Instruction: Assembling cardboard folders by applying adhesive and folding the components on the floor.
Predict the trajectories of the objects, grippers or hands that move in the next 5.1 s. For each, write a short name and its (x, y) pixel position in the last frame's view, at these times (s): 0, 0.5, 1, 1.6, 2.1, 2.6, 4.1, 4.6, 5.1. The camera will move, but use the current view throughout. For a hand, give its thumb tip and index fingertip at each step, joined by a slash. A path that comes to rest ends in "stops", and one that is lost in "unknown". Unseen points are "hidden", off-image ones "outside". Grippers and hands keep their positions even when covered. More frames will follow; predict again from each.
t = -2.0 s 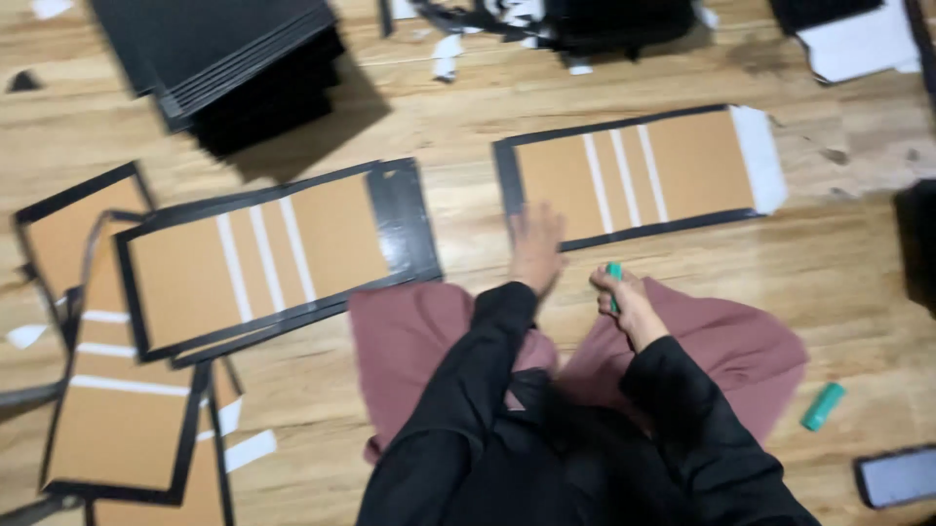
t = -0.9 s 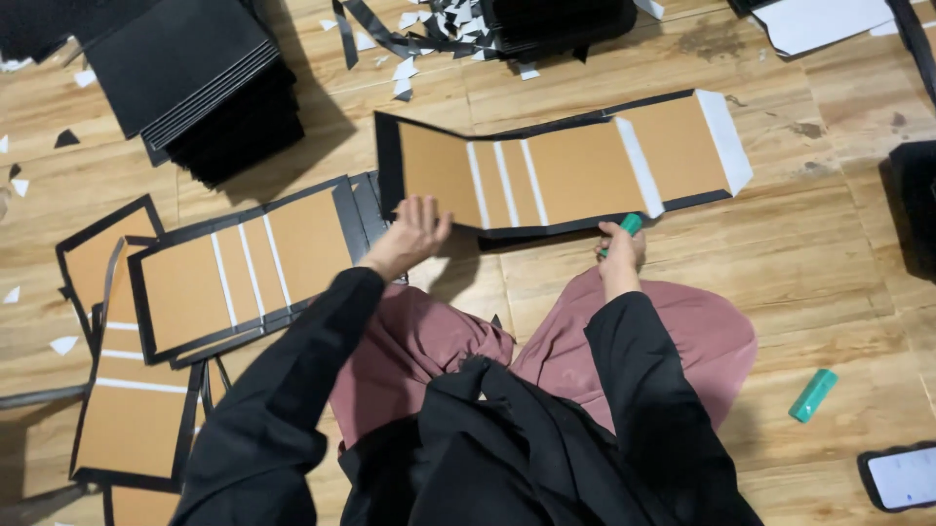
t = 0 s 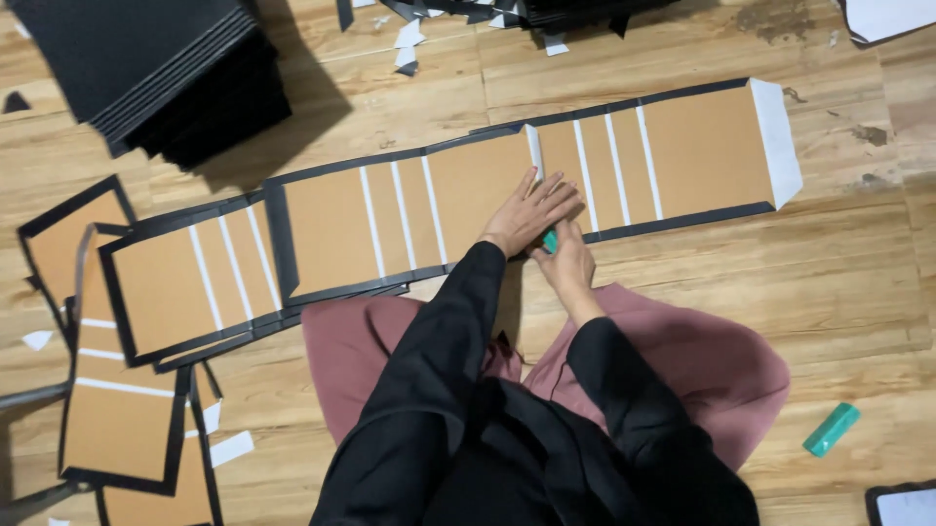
green lighter-shaped tool: (550, 240) (564, 234) (532, 139) (542, 268) (533, 150) (543, 225) (535, 247) (539, 252) (533, 263)
black-edged cardboard folder cover: (407, 213) (405, 211) (399, 211) (404, 208) (399, 210) (401, 211) (387, 186) (395, 180) (371, 157)
left hand: (548, 209)/(578, 194) (522, 245)/(541, 209) (518, 241)/(532, 209) (521, 239)/(536, 206) (518, 238)/(527, 209) (515, 229)/(516, 200) (384, 230)/(394, 237) (393, 218)/(407, 232) (337, 198)/(314, 202)
right hand: (535, 251)/(553, 222) (552, 239)/(568, 217) (530, 157)/(536, 139) (548, 280)/(549, 267) (528, 165)/(535, 152) (534, 226)/(547, 217) (527, 256)/(537, 215) (532, 260)/(542, 217) (524, 273)/(528, 232)

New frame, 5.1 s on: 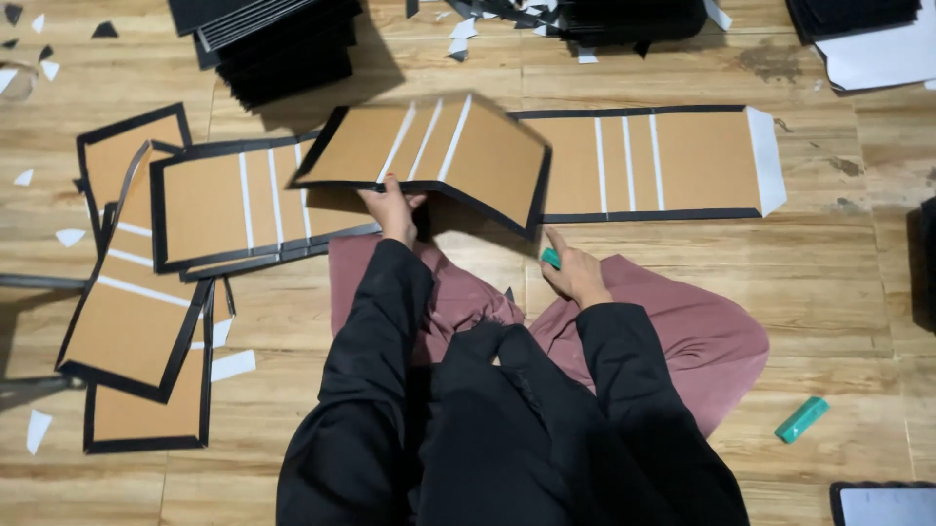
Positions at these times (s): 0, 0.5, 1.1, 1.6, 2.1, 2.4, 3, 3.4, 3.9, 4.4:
green lighter-shaped tool: (551, 259) (553, 261) (673, 223) (745, 235) (779, 234) (795, 223) (658, 232) (627, 237) (617, 228) (569, 234)
black-edged cardboard folder cover: (424, 146) (269, 177) (244, 210) stops
black-edged cardboard folder cover: (630, 164) (630, 164) (630, 164) (630, 164) (620, 158) (641, 176) (484, 185) (456, 195) (449, 188) (455, 195)
left hand: (388, 175)/(365, 178) (238, 219)/(206, 230) (530, 208)/(534, 167) (510, 241)/(518, 211) (523, 207)/(493, 201) (538, 202)/(535, 205) (393, 201)/(377, 190) (347, 221)/(328, 212) (519, 221)/(534, 210) (543, 217)/(588, 189)
right hand: (543, 265)/(549, 232) (547, 266)/(558, 232) (653, 223)/(661, 228) (728, 227)/(739, 234) (760, 226)/(767, 232) (780, 216)/(780, 219) (644, 229)/(661, 235) (610, 234)/(622, 239) (603, 231)/(612, 236) (560, 238)/(571, 243)

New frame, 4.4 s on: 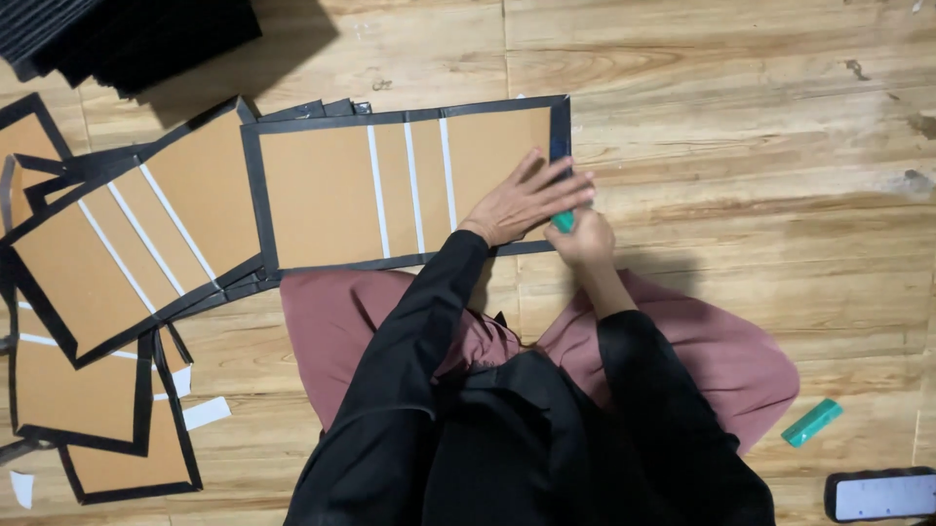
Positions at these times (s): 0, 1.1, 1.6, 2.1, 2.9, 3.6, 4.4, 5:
green lighter-shaped tool: (563, 221) (558, 138) (563, 188) (556, 288) (532, 140) (550, 257) (563, 265) (519, 281)
black-edged cardboard folder cover: (145, 237) (145, 237) (145, 237) (145, 237) (145, 237) (145, 237) (87, 220) outside
black-edged cardboard folder cover: (414, 186) (413, 186) (416, 192) (407, 204) (395, 193) (545, 104) stops
left hand: (531, 204)/(591, 187) (548, 199)/(554, 194) (546, 194)/(539, 196) (518, 211)/(522, 192) (484, 228)/(473, 188) (219, 216)/(181, 232) (39, 279)/(73, 269) outside
right hand: (552, 228)/(565, 229) (558, 144)/(560, 132) (556, 193)/(564, 182) (558, 292)/(560, 277) (533, 156)/(538, 141) (556, 269)/(553, 248) (546, 263)/(562, 253) (504, 284)/(513, 268)

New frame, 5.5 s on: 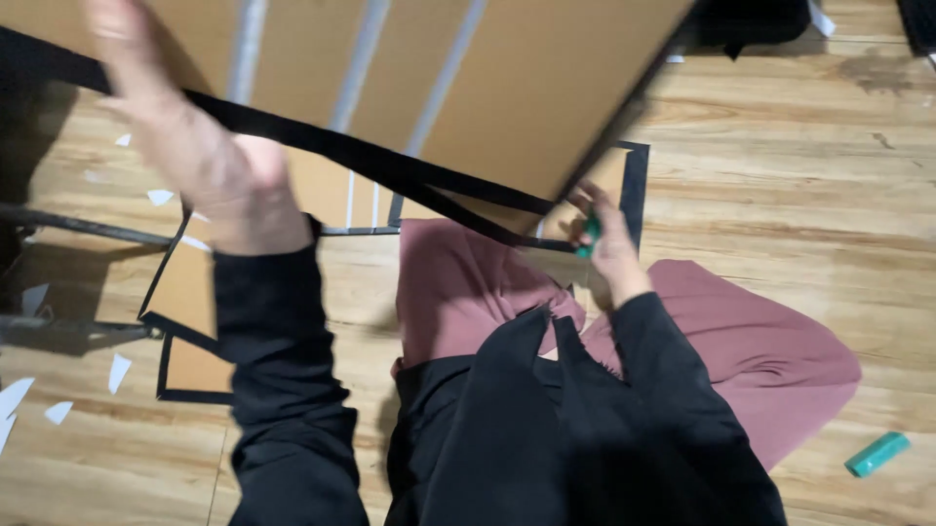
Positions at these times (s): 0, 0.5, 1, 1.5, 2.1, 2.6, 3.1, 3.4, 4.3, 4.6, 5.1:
green lighter-shaped tool: (589, 234) (704, 220) (618, 214) (605, 212) (642, 252) (653, 242) (648, 204) (650, 195) (655, 242) (707, 228) (774, 254)
black-edged cardboard folder cover: (358, 66) (470, 138) (471, 172) (477, 175) (533, 181) (528, 186) (526, 170) (521, 177) (526, 193) (571, 135) (610, 200)
left hand: (121, 29)/outside (389, 158)/(393, 160) (359, 195)/(336, 196) (383, 194)/(357, 189) (433, 176)/(411, 166) (426, 185)/(398, 176) (423, 185)/(395, 177) (422, 182)/(399, 186) (422, 179)/(398, 175) (444, 148)/(433, 127) (481, 186)/(459, 147)
right hand: (611, 201)/(592, 187) (673, 203)/(684, 191) (601, 210)/(607, 210) (586, 217)/(605, 212) (621, 255)/(636, 255) (627, 246)/(645, 241) (633, 212)/(655, 204) (631, 200)/(650, 207) (630, 243)/(649, 244) (677, 218)/(699, 220) (730, 245)/(766, 245)

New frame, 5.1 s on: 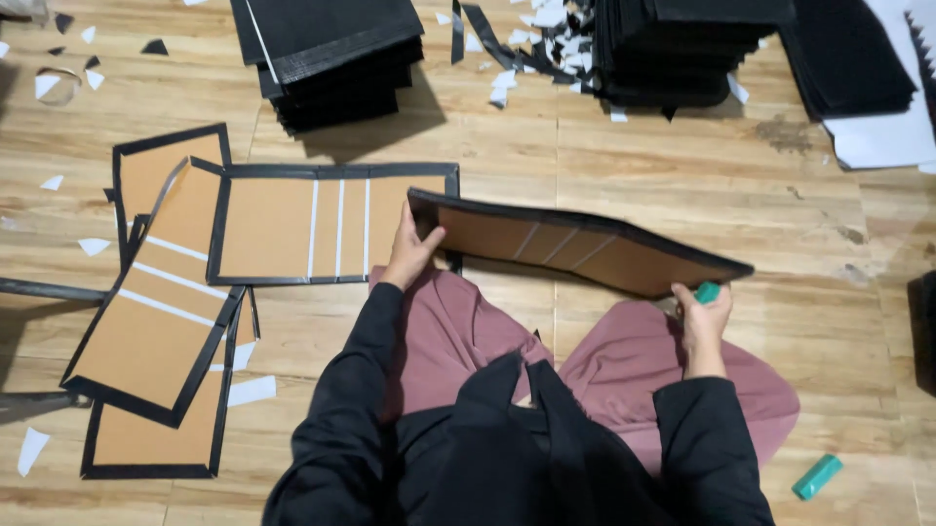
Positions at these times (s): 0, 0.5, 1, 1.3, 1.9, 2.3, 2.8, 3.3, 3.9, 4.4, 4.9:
green lighter-shaped tool: (706, 292) (697, 288) (696, 293) (726, 266) (585, 295) (502, 312) (541, 325) stops
black-edged cardboard folder cover: (563, 244) (562, 203) (565, 237) (580, 201) (565, 228) (565, 228) (565, 228) (565, 228) hidden hidden hidden
black-edged cardboard folder cover: (339, 225) (339, 225) (339, 225) (339, 225) (321, 221) (295, 200) (291, 170) (543, 207) (584, 182) (559, 231) (555, 219)
left hand: (443, 232)/(421, 194) (435, 231)/(424, 202) (438, 231)/(425, 209) (459, 203)/(451, 185) (285, 261)/(276, 275) (241, 234)/(247, 242) (269, 233)/(277, 223) (469, 288)/(466, 260) (508, 253)/(505, 244) (484, 271)/(471, 270) (462, 248)/(462, 250)
right hand: (669, 284)/(699, 284) (669, 275)/(687, 283) (667, 286)/(700, 271) (706, 265)/(729, 244) (528, 296)/(532, 284) (500, 301)/(507, 294) (437, 295)/(425, 283) (604, 289)/(565, 280) (682, 269)/(712, 268) (668, 285)/(685, 282) (671, 277)/(685, 274)

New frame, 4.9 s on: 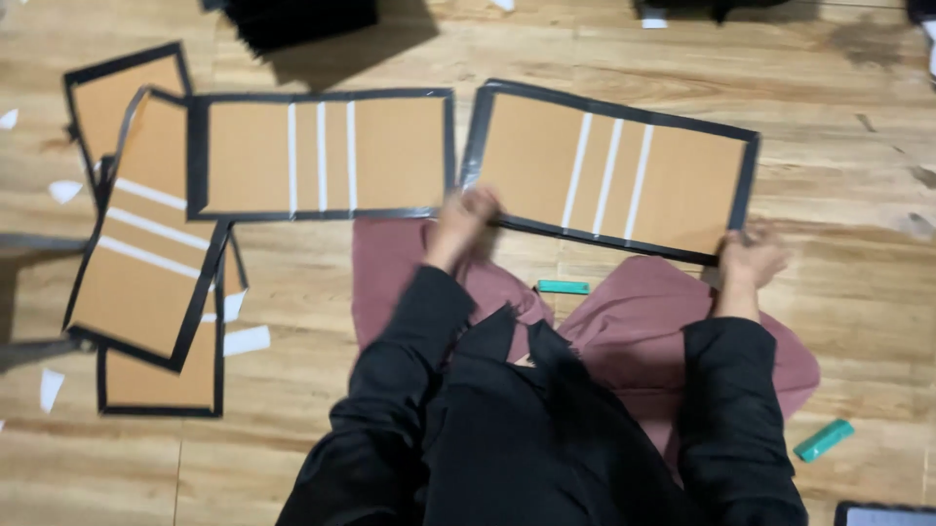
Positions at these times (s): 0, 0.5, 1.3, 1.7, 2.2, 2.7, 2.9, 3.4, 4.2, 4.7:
black-edged cardboard folder cover: (322, 155) (332, 163) (265, 142) (496, 82) (613, 169) (619, 182) (630, 181) (605, 191) (600, 167) (586, 184)
left hand: (492, 204)/(491, 205) (240, 204)/(206, 198) (129, 209)/(116, 178) (312, 154)/(283, 116) (489, 162)/(460, 149) (498, 157)/(471, 156) (510, 152)/(497, 137) (459, 182)/(410, 139) (454, 188)/(426, 154) (439, 199)/(421, 176)
right hand: (730, 236)/(747, 233) (443, 196)/(457, 180) (423, 187)/(438, 175) (717, 130)/(737, 112) (732, 204)/(739, 217) (731, 205)/(752, 224) (744, 210)/(756, 216) (708, 229)/(737, 250) (706, 232)/(731, 221) (676, 257)/(697, 245)

